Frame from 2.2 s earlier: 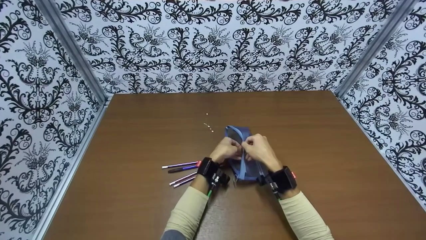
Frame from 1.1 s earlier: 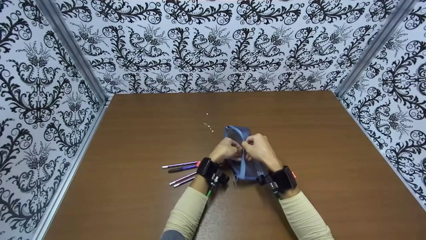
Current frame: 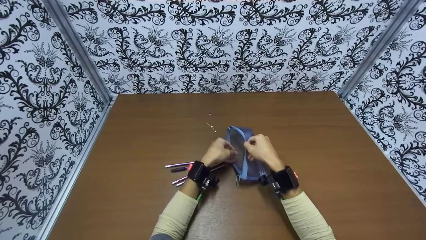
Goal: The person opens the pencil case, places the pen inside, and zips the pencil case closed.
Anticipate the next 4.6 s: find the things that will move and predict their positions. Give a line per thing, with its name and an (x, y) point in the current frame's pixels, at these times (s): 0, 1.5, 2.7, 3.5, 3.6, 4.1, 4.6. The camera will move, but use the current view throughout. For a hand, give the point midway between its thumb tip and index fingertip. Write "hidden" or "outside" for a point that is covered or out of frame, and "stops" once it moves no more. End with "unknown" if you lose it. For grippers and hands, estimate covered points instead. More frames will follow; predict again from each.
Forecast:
dark striped pencil: (186, 163) (186, 163) (186, 163) (199, 162) (199, 162) (199, 160) (198, 157)
left hand: (236, 157) (223, 153) (206, 158) (196, 163) (195, 163) (194, 163) (192, 163)

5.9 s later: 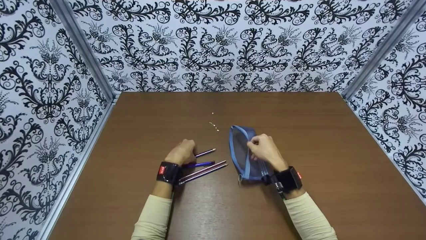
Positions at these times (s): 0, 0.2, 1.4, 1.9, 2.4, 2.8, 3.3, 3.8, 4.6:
dark striped pencil: (198, 155) (198, 154) (203, 144) (204, 140) (206, 141) (208, 141) (211, 141) (214, 141) (220, 141)
left hand: (194, 162) (195, 160) (205, 147) (205, 143) (207, 143) (208, 143) (212, 142) (216, 141) (220, 140)

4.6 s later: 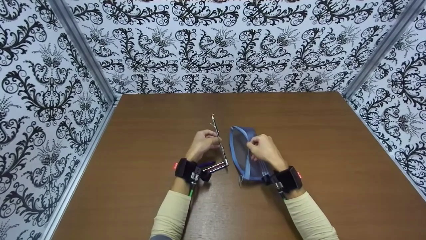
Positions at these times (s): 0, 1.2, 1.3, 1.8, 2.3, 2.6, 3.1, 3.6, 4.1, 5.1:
dark striped pencil: (220, 141) (225, 141) (225, 141) (227, 143) (229, 144) (231, 145) (231, 145) (234, 146) (236, 148) (240, 151)
left hand: (220, 140) (225, 141) (226, 142) (227, 143) (230, 145) (231, 146) (232, 146) (235, 147) (237, 149) (241, 152)

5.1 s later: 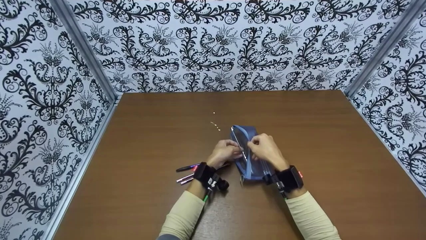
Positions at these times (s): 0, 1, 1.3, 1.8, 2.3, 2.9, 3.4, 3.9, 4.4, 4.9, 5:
left hand: (242, 151) (245, 153) (245, 153) (245, 153) (247, 153) (247, 154) (246, 154) (243, 153) (235, 149) (226, 148) (224, 148)

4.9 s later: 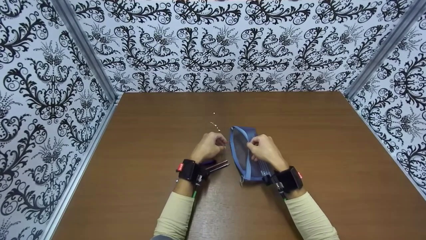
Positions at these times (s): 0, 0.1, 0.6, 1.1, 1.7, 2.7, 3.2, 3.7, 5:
blue pen with black cap: (208, 162) (208, 162) (208, 162) (208, 162) (205, 162) (205, 155) (205, 154) (205, 152) (207, 137)
left hand: (226, 148) (224, 148) (215, 153) (208, 161) (204, 163) (202, 159) (203, 157) (203, 156) (210, 139)

